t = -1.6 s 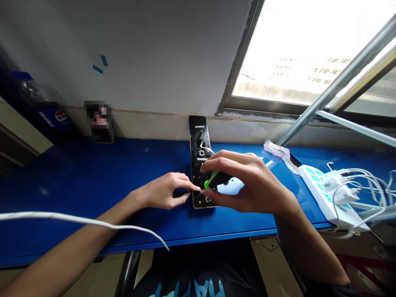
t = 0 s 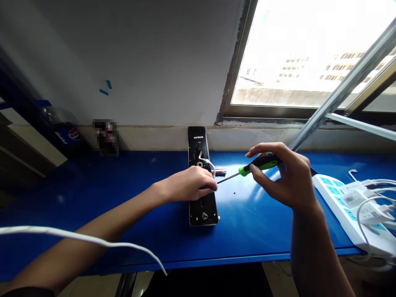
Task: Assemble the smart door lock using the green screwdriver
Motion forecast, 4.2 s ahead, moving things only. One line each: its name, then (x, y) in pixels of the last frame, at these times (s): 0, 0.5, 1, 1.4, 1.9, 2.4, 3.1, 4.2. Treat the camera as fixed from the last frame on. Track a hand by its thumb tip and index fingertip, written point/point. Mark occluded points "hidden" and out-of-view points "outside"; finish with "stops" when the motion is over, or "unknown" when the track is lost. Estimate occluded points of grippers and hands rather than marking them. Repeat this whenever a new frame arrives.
green and black screwdriver: (247, 169) (272, 170) (273, 174) (271, 174) (221, 164) (196, 163) (194, 167) (197, 171)
small black screw: (217, 183) (224, 186) (229, 188) (233, 190) (233, 190) (233, 190) hidden hidden
left hand: (212, 192)/(216, 196) (224, 179)/(227, 184) (231, 184)/(234, 191) (234, 183)/(238, 189) (184, 184)/(197, 180) (185, 196)/(196, 186) (190, 200)/(195, 189) (192, 200)/(195, 184)
right hand: (250, 169)/(250, 154) (271, 165)/(271, 151) (271, 170)/(264, 157) (270, 169)/(266, 155) (218, 162)/(223, 147) (195, 160)/(187, 147) (190, 167)/(184, 159) (194, 173)/(181, 161)

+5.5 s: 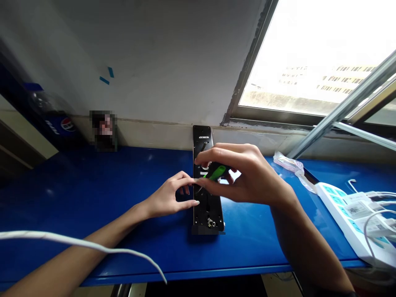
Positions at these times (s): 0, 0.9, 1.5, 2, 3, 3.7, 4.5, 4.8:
green and black screwdriver: (212, 176) (211, 173) (212, 173) (212, 173) (212, 171) (226, 164) (262, 172) (270, 171)
small black screw: hidden hidden hidden hidden (197, 192) (200, 185) (234, 182) (238, 186)
left hand: (199, 204)/(200, 186) (199, 203)/(201, 184) (199, 203)/(201, 185) (200, 202)/(201, 182) (200, 202)/(204, 180) (203, 194)/(202, 188) (230, 186)/(231, 191) (236, 187)/(238, 194)
right hand: (208, 177)/(196, 167) (207, 177)/(195, 162) (208, 177)/(195, 160) (211, 174)/(196, 160) (218, 171)/(201, 156) (232, 163)/(220, 146) (259, 171)/(247, 160) (270, 168)/(259, 160)

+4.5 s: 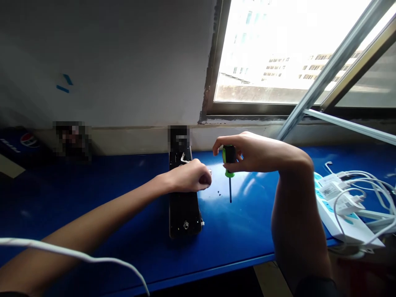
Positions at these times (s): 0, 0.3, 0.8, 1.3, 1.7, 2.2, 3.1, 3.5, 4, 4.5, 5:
green and black screwdriver: (230, 168) (240, 166) (241, 165) (217, 155) (197, 152) (189, 160) (189, 168) stops
small black screw: (210, 181) (215, 184) (222, 190) (218, 195) stops
left hand: (206, 185)/(208, 191) (215, 185)/(217, 192) (217, 188)/(220, 196) (188, 175)/(193, 168) (184, 186)/(185, 173) (186, 187)/(189, 176) (183, 197)/(186, 183) (183, 197)/(183, 175) (183, 197)/(182, 173) stops
right hand: (226, 168)/(216, 158) (239, 164)/(229, 156) (241, 162)/(230, 154) (217, 153)/(209, 140) (198, 149)/(192, 136) (189, 160)/(174, 145) (186, 166)/(172, 153) (190, 167)/(170, 150) (190, 164)/(176, 154) (186, 168)/(176, 154) (192, 168)/(177, 154)

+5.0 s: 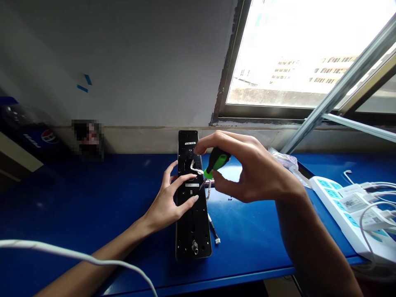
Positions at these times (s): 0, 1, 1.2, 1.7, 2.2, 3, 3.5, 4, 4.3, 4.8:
green and black screwdriver: (212, 169) (216, 164) (218, 165) (234, 156) (261, 166) (259, 166) (203, 149) (180, 153) stops
small black screw: (199, 191) (199, 191) (200, 189) (202, 181) (231, 189) hidden hidden hidden hidden hidden
left hand: (196, 197)/(195, 178) (197, 195)/(198, 182) (196, 191)/(201, 189) (203, 184)/(204, 184) (226, 190)/(225, 196) (228, 187)/(234, 190) (182, 187)/(185, 174) (182, 188)/(186, 175) stops
right hand: (211, 171)/(198, 156) (219, 162)/(206, 150) (223, 162)/(210, 148) (239, 156)/(233, 138) (258, 163)/(250, 152) (257, 164)/(249, 154) (202, 145)/(199, 122) (183, 153)/(170, 133) (179, 150)/(175, 135) (179, 154)/(168, 138)

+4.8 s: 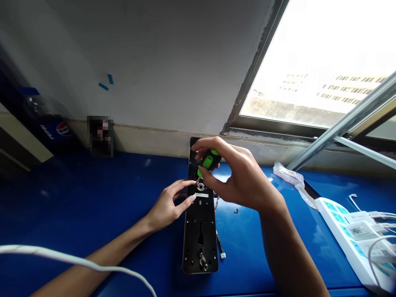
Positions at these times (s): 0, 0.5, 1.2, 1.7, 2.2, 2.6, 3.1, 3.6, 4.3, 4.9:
green and black screwdriver: (205, 167) (207, 161) (210, 159) (207, 161) (213, 163) (214, 166) (213, 167) (213, 163) stops
left hand: (196, 196)/(199, 183) (195, 196)/(198, 181) (195, 198)/(195, 179) (196, 198)/(196, 177) stops
right hand: (202, 168)/(194, 152) (206, 161)/(202, 151) (204, 159)/(203, 148) (208, 162)/(202, 144) (211, 161)/(211, 150) (214, 164)/(208, 150) (213, 165)/(210, 154) (213, 166)/(209, 148) (210, 165)/(208, 147) (212, 164)/(208, 145)

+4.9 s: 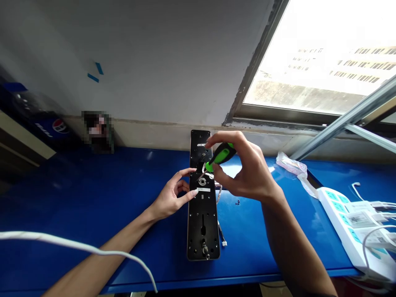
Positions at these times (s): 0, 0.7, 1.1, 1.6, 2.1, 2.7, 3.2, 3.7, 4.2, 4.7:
green and black screwdriver: (213, 163) (218, 160) (221, 159) (255, 166) (279, 179) (288, 182) (258, 166) (237, 149) (232, 148) (230, 150)
small black screw: (197, 181) (196, 182) (194, 181) (225, 190) hidden hidden hidden hidden hidden hidden
left hand: (198, 191)/(196, 170) (197, 189)/(197, 173) (191, 185)/(194, 183) (228, 193)/(229, 195) (231, 191)/(230, 197) (232, 193)/(233, 200) (223, 180)/(225, 178) (207, 182)/(209, 181) (204, 184)/(213, 171) (205, 182)/(215, 171)
right hand: (213, 163)/(209, 145) (223, 163)/(222, 137) (225, 163)/(224, 136) (254, 165)/(241, 146) (276, 178)/(265, 163) (284, 180)/(273, 165) (258, 166)/(253, 138) (233, 147)/(238, 127) (231, 145)/(234, 126) (228, 147)/(229, 130)

